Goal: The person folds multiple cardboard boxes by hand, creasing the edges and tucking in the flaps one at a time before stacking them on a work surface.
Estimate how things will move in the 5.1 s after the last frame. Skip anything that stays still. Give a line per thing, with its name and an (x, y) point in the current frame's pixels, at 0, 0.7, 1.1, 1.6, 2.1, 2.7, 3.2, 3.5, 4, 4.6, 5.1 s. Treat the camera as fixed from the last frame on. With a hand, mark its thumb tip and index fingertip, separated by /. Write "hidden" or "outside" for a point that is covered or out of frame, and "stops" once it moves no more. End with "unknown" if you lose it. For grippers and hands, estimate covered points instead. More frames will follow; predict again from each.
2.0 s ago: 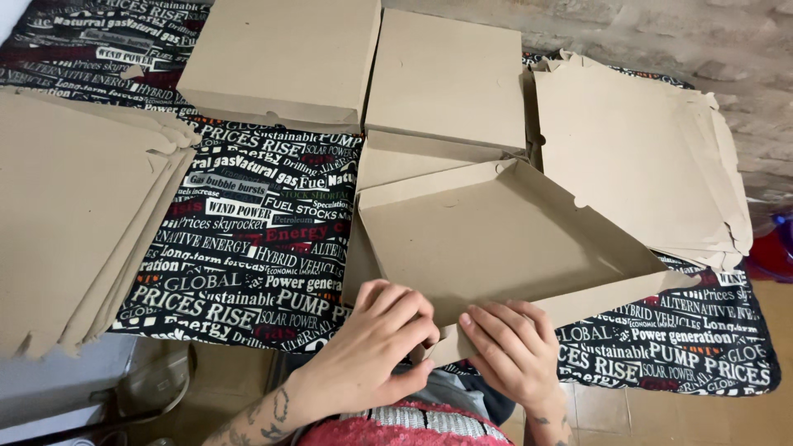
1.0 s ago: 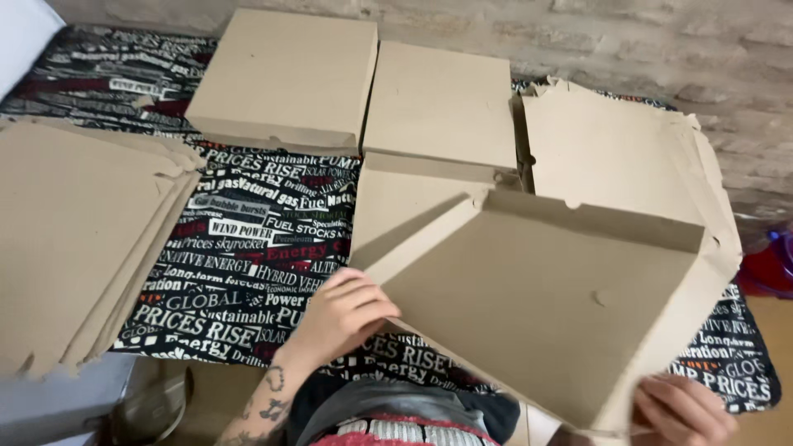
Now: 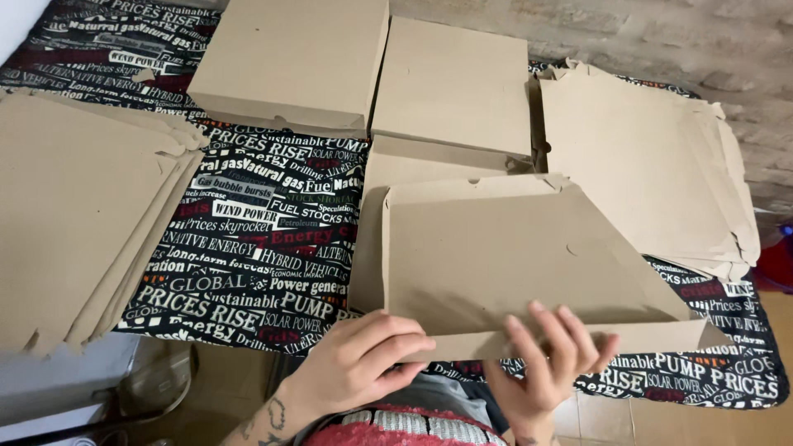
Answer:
notched cardboard box lid: (514, 263) (498, 245) (499, 238) (487, 237) (481, 232) (524, 267) (526, 263) (497, 239) (494, 241) (499, 242) (500, 248)
left hand: (423, 355)/(426, 344) (423, 357)/(414, 343) (411, 347)/(405, 346) (400, 331)/(410, 337) (400, 338)/(402, 341) (411, 348)/(425, 345) (376, 296)/(378, 296) (393, 303)/(384, 283) (419, 328)/(405, 314) (413, 333)/(399, 333) (408, 336)/(393, 333)
right hand: (515, 338)/(524, 324) (493, 313)/(478, 304) (478, 315)/(464, 302) (471, 323)/(475, 299) (451, 329)/(441, 299) (583, 364)/(567, 374) (695, 351)/(704, 359) (667, 360)/(700, 371) (469, 318)/(452, 294) (462, 323)/(453, 299) (471, 336)/(472, 305)

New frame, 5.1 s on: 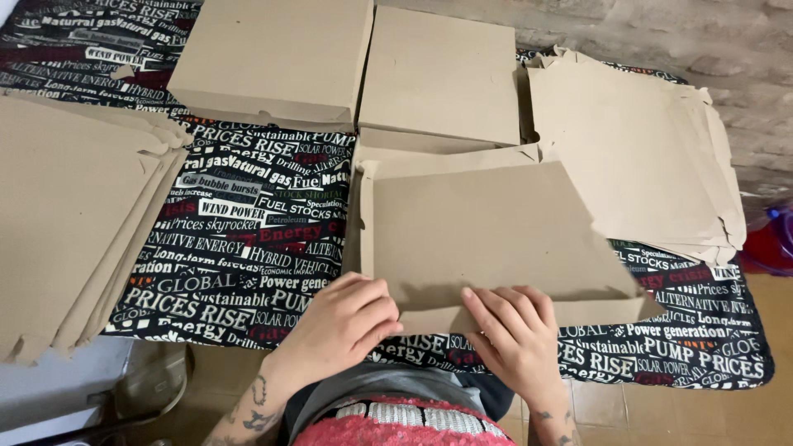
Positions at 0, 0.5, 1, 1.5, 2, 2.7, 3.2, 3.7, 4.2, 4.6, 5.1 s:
notched cardboard box lid: (493, 235) (483, 225) (462, 233) (466, 230) (480, 226) (482, 213) (521, 267) (577, 259) (454, 90) (615, 122) (647, 140)
left hand: (403, 326)/(388, 324) (394, 292)/(388, 299) (390, 274)/(387, 288) (401, 298)/(390, 299) (404, 300)/(404, 302) (403, 301)/(401, 306) (371, 265)/(412, 254) (379, 259)/(414, 234) (352, 223)/(334, 261) (469, 217)/(433, 154) unknown
right hand: (467, 324)/(467, 294) (462, 310)/(463, 276) (460, 311)/(468, 273) (460, 312)/(463, 272) (438, 313)/(442, 294) (443, 292)/(440, 296) (478, 360)/(476, 370) (524, 334)/(514, 348) (547, 269)/(616, 250) (592, 253)/(610, 249) (629, 215)/(652, 207)

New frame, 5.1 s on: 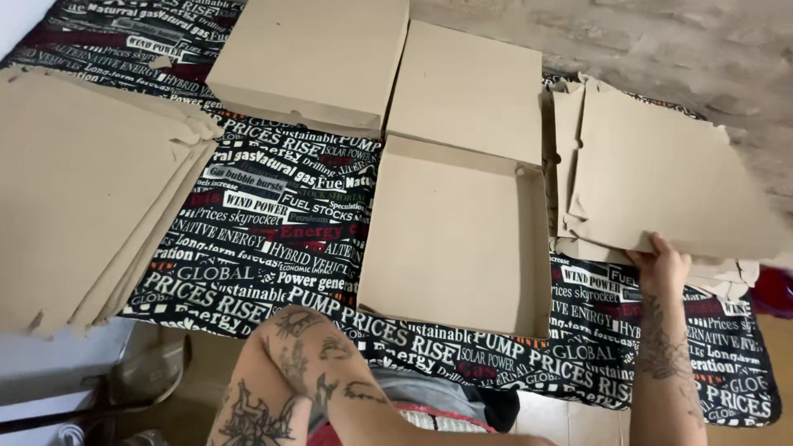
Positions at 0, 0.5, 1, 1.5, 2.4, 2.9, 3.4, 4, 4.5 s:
notched cardboard box lid: (663, 173) (686, 179) (656, 178) (649, 186) stops
cardboard box base tray: (456, 238) (456, 238) (456, 238) (489, 238) (494, 235) (497, 299) (496, 331) (554, 320) (505, 282)
right hand: (640, 245)/(662, 239) (645, 250)/(648, 249) (630, 257)/(624, 253) (454, 321)/(453, 302) (475, 310)/(478, 301) (667, 404)/(647, 368) (503, 401)/(500, 371) (651, 392)/(630, 401) (688, 386)/(754, 384)

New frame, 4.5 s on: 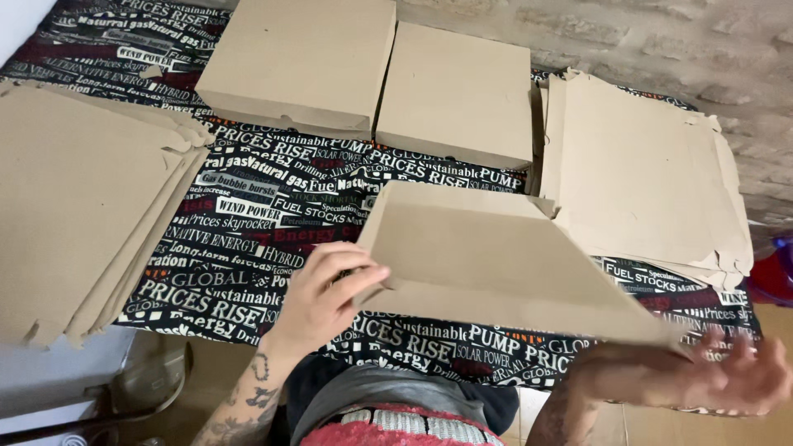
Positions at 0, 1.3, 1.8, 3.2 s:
cardboard box base tray: (496, 260) (508, 266) (536, 294) (499, 242)
left hand: (373, 288)/(380, 268) (397, 351)/(397, 345) (372, 265)/(364, 253) (402, 310)/(390, 303)
right hand: (685, 364)/(750, 360) (506, 339)/(497, 352) (633, 386)/(609, 407) (470, 313)/(466, 309)

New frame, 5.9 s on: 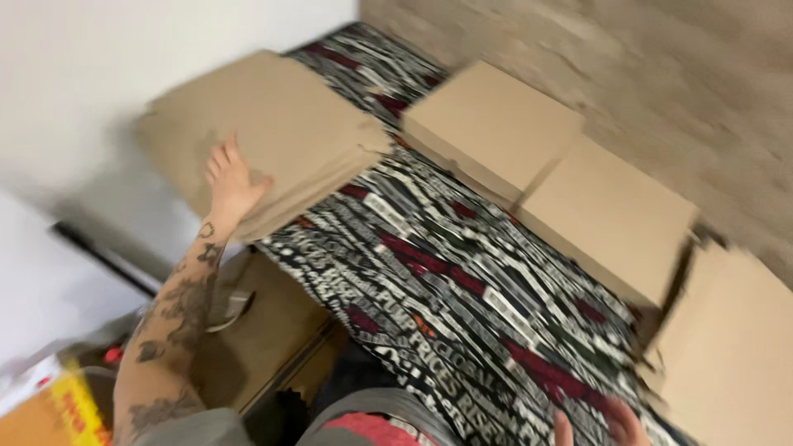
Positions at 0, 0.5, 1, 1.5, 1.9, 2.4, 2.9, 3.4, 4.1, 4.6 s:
cardboard box base tray: (260, 136) (393, 169) stops
notched cardboard box lid: (493, 124) (493, 124) (480, 121) (502, 254) (538, 325) (544, 321) (596, 316) (627, 327) (623, 349) (605, 356)
left hand: (273, 179)/(230, 132) (461, 163)/(446, 174) (468, 142)/(444, 141) (457, 355)/(440, 298) (417, 312)/(426, 280) (462, 316)/(455, 277) (482, 290)/(482, 247) (521, 317)/(527, 253) (549, 428)/(554, 382) (529, 417)/(514, 409)

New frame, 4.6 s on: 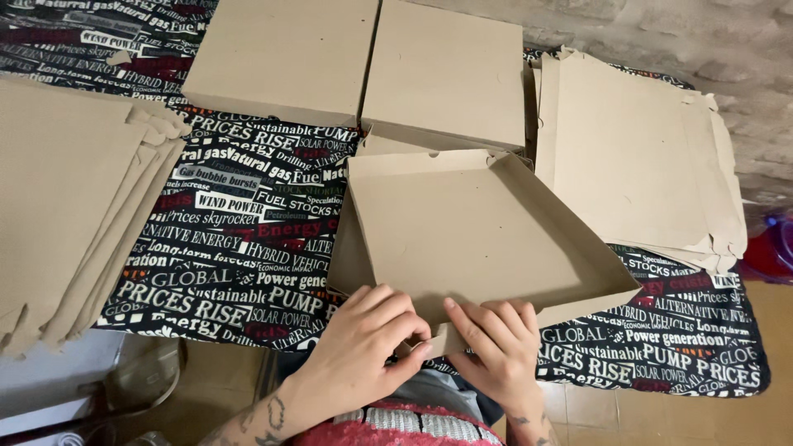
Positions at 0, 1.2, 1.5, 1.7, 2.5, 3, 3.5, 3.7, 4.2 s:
notched cardboard box lid: (471, 242) (485, 256) (477, 230) (483, 242) (488, 247) (527, 275) (497, 250) (499, 256) (496, 257)
left hand: (432, 341)/(417, 342) (339, 264)/(314, 243) (359, 290)/(347, 289) (410, 327)/(400, 317) (403, 337)/(402, 333) (368, 282)/(365, 272) (356, 294)/(351, 265) (379, 314)/(368, 297) (416, 354)/(387, 334)
right hand: (463, 325)/(449, 303) (649, 323)/(660, 331) (552, 271)/(637, 282) (479, 308)/(468, 297) (501, 320)/(487, 322) (618, 347)/(618, 349) (720, 341)/(691, 313) (603, 294)/(727, 356) (481, 327)/(471, 311)

